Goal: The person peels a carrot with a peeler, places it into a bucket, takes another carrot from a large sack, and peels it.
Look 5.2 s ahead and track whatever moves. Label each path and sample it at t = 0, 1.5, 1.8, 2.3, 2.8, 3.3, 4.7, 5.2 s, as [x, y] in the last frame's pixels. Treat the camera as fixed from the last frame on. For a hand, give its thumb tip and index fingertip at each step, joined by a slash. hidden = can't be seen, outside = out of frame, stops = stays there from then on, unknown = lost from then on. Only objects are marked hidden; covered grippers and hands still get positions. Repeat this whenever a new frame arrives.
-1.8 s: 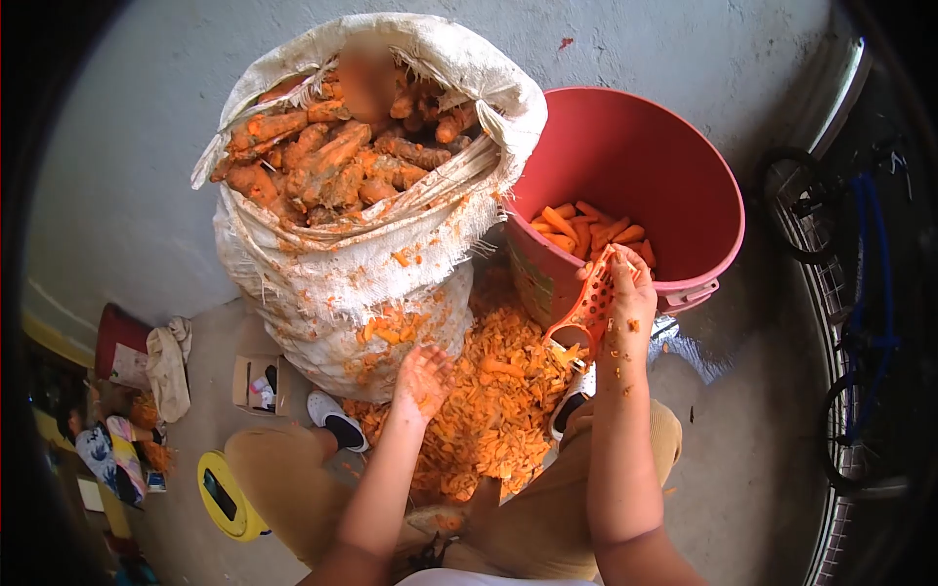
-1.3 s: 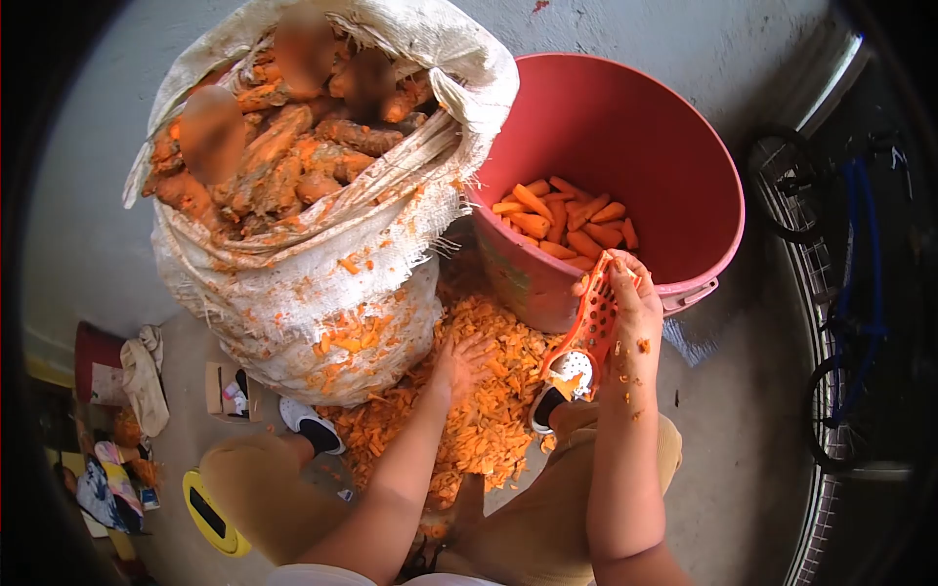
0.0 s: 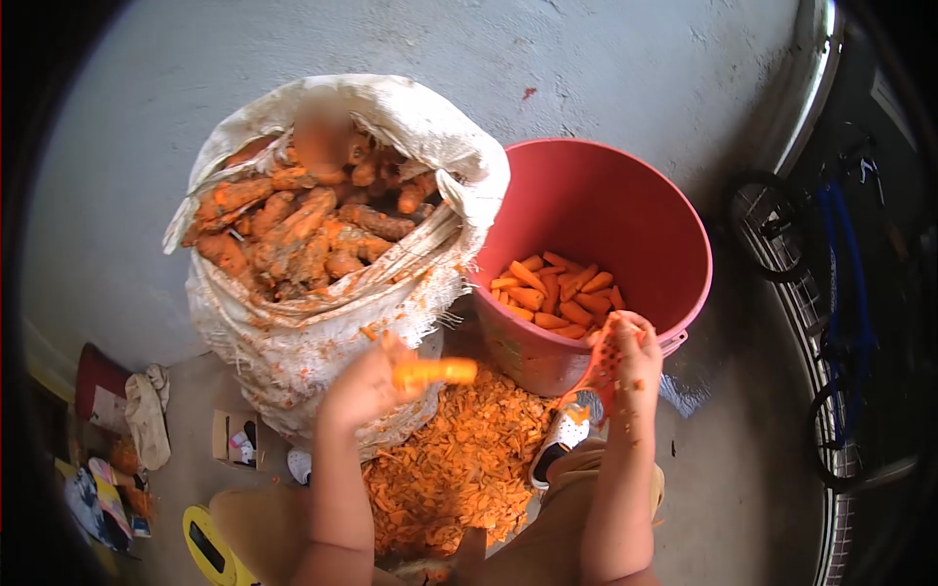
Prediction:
orange plastic peeler: [598, 366] [536, 357] [534, 359] [541, 361] [549, 361] [562, 365] [565, 359] [538, 359]
left hand: [427, 390]/[423, 371] [356, 333]/[346, 323] [349, 266]/[336, 261] [382, 199]/[402, 187] [411, 212]/[392, 189] [366, 172]/[364, 171] [388, 197]/[382, 189] [408, 220]/[427, 201]
right hand: [624, 315]/[619, 314] [548, 300]/[545, 299] [549, 303]/[544, 303] [557, 304]/[552, 302] [567, 306]/[559, 305] [577, 311]/[571, 310] [584, 306]/[577, 305] [552, 309]/[547, 306]

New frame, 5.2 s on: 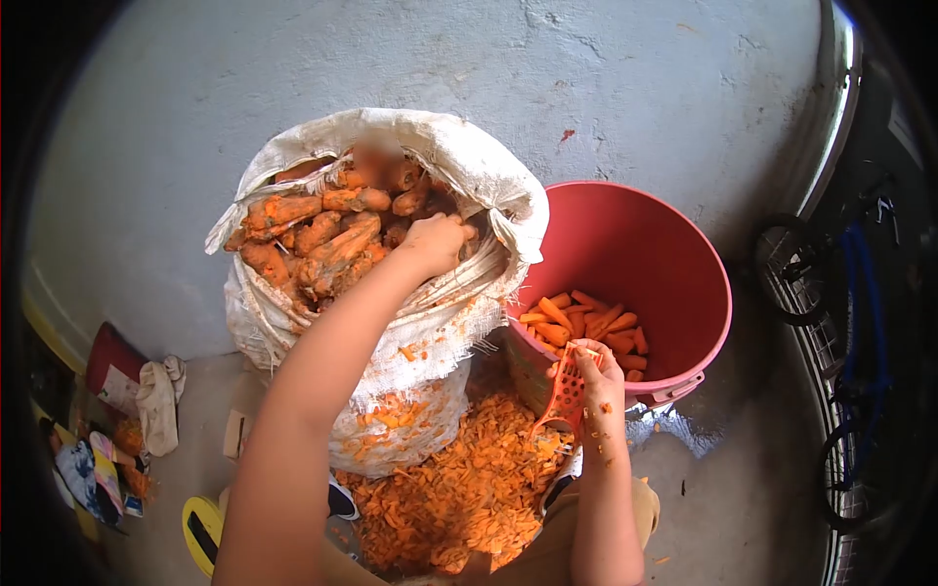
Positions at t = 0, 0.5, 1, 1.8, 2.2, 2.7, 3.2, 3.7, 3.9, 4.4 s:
orange plastic peeler: [566, 391] [581, 392] [564, 393] [550, 397] [552, 397] [552, 397] [563, 398] [583, 410] [580, 417] [612, 397]
large thick carrot: hidden [433, 220] [385, 288] [375, 309] [386, 315] [410, 319] hidden hidden hidden hidden
left hand: [452, 253]/[471, 236] [441, 230]/[443, 207] [341, 333]/[345, 296] [377, 350]/[340, 304] [376, 359]/[355, 325] [401, 373]/[418, 361] [431, 353]/[434, 331] [474, 453]/[476, 453] [486, 407]/[485, 408] [486, 379]/[488, 384]
right hand: [582, 346]/[577, 343] [597, 346]/[592, 343] [578, 346]/[573, 344] [561, 348]/[558, 348] [563, 349]/[560, 349] [564, 351]/[560, 349] [574, 350]/[570, 348] [600, 365]/[597, 363] [598, 376]/[597, 372] [633, 371]/[639, 371]

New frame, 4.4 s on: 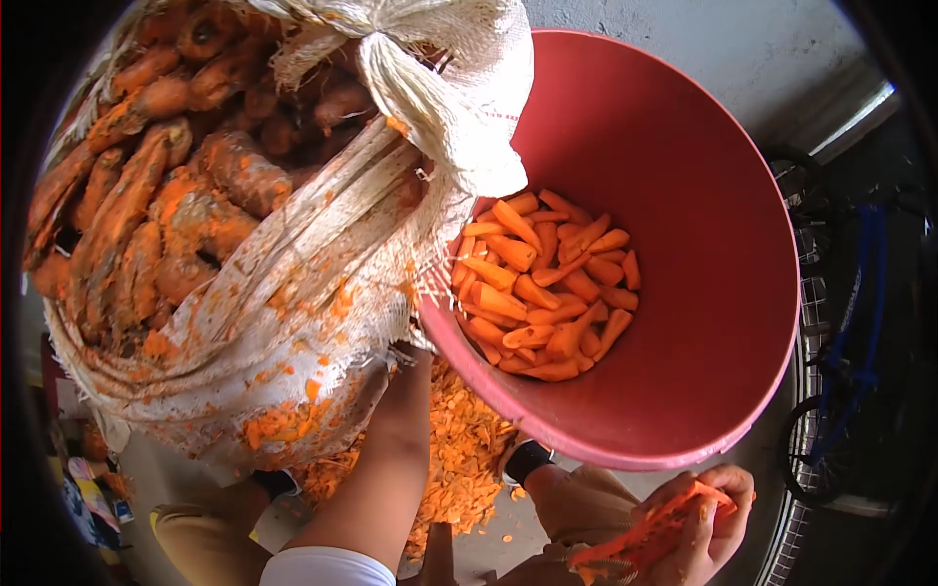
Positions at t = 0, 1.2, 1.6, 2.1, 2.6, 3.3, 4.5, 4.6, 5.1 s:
orange plastic peeler: [652, 535] [441, 566] outside [291, 540] [245, 555] [285, 542] [269, 526] [272, 517] [332, 533]
large thick carrot: hidden [333, 545] outside outside outside outside outside outside outside
left hand: [420, 315]/[424, 320] [332, 564]/[351, 571] outside outside outside outside outside outside outside
right hand: [704, 498]/[706, 471] [465, 553]/[477, 531] outside [299, 558]/[300, 545] [232, 552]/[234, 541] [274, 540]/[276, 530] [255, 511]/[262, 501] [260, 499]/[267, 489] [322, 515]/[321, 493]

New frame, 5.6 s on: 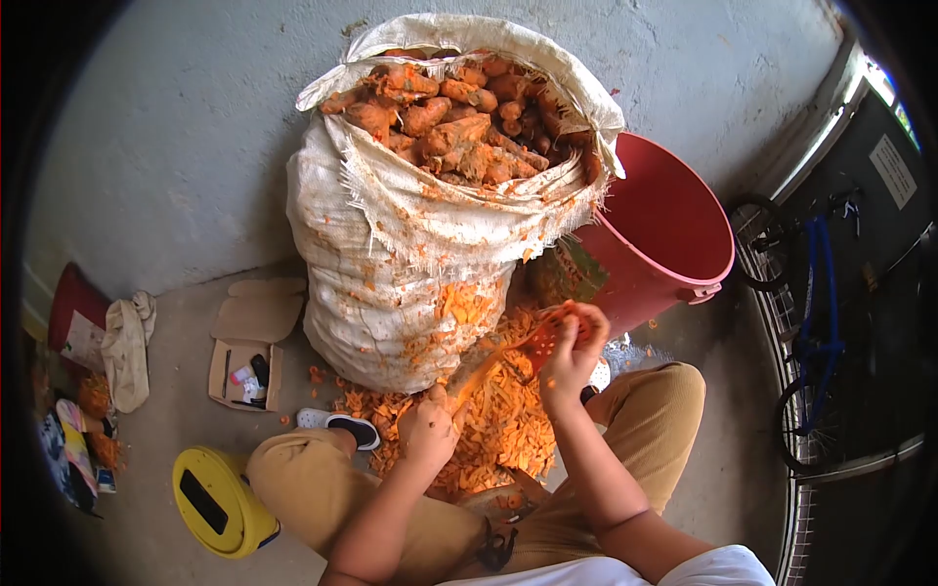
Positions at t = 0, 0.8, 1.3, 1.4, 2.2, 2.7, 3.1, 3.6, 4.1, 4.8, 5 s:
orange plastic peeler: [542, 340] [528, 347] [557, 333] [542, 338] [521, 324] [528, 320] [578, 291] [525, 316] [525, 312] [497, 340] [483, 345]
large thick carrot: [463, 382] [483, 371] [472, 365] [477, 369] [485, 381] [491, 392] [480, 374] [455, 362] [482, 376] [470, 376] [465, 378]
left hand: [463, 411]/[444, 405] [478, 417]/[488, 410] [464, 407]/[479, 418] [463, 415]/[482, 424] [478, 443]/[477, 442] [474, 453]/[485, 450] [486, 429]/[487, 432] [461, 394]/[455, 381] [459, 393]/[471, 406] [468, 418]/[468, 414] [471, 424]/[465, 424]
right hand: [571, 317]/[580, 306] [549, 304]/[544, 297] [577, 306]/[583, 296] [570, 297]/[569, 290] [543, 293]/[548, 285] [556, 284]/[560, 278] [595, 247]/[590, 236] [533, 307]/[540, 300] [532, 292]/[537, 287] [515, 306]/[518, 287] [486, 321]/[496, 297]

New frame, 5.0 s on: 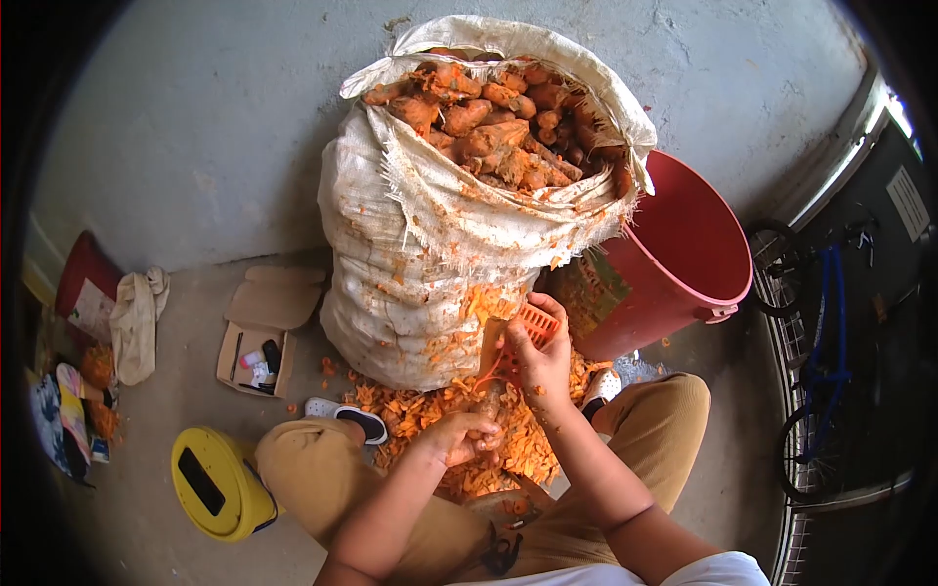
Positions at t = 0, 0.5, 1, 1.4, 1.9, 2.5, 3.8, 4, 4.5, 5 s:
orange plastic peeler: [514, 346] [511, 345] [575, 295] [562, 302] [507, 355] [573, 296] [576, 298] [522, 340] [519, 346] [592, 281]
left hand: [493, 424]/[486, 424] [502, 411]/[504, 415] [492, 416]/[498, 424] [501, 437]/[497, 446] [503, 420]/[489, 430] [494, 419]/[472, 436] [504, 424]/[499, 437] [489, 422]/[498, 437] [472, 406]/[486, 428] [473, 419]/[488, 440]
right hand: [521, 322]/[531, 300] [517, 319]/[529, 303] [593, 260]/[600, 251] [582, 272]/[593, 263] [507, 329]/[515, 311] [592, 261]/[599, 254] [593, 268]/[600, 260] [536, 311]/[542, 295] [536, 319]/[543, 301] [618, 249]/[624, 242]

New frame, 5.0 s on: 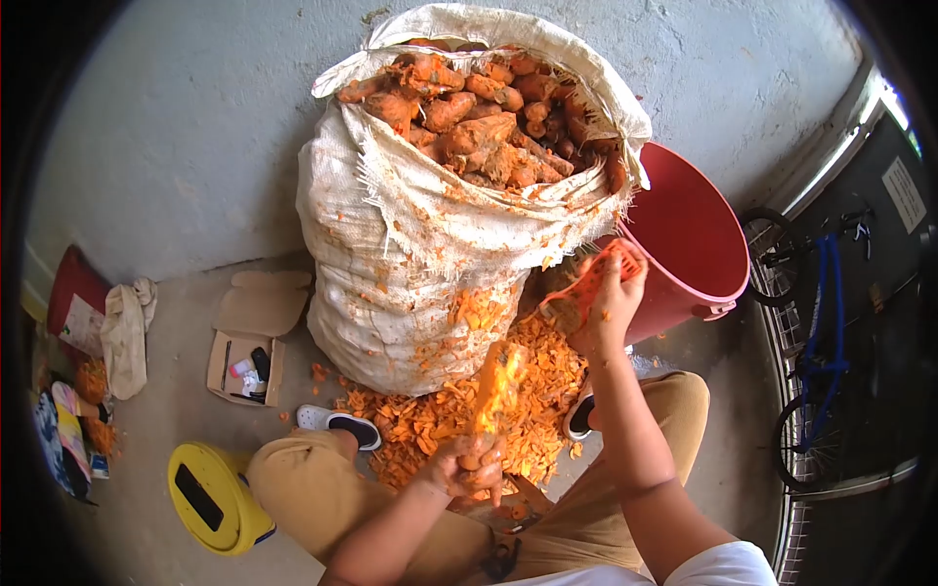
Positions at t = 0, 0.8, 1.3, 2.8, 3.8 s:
orange plastic peeler: [588, 287] [575, 289] [567, 288] [522, 322] [541, 293]
left hand: [465, 438]/[482, 458] [471, 444]/[486, 459] [494, 466]/[501, 467] [484, 447]/[491, 456] [483, 447]/[492, 455]
right hand: [615, 252]/[621, 244] [599, 256]/[605, 249] [588, 258]/[593, 253] [536, 289]/[541, 277] [563, 265]/[566, 261]

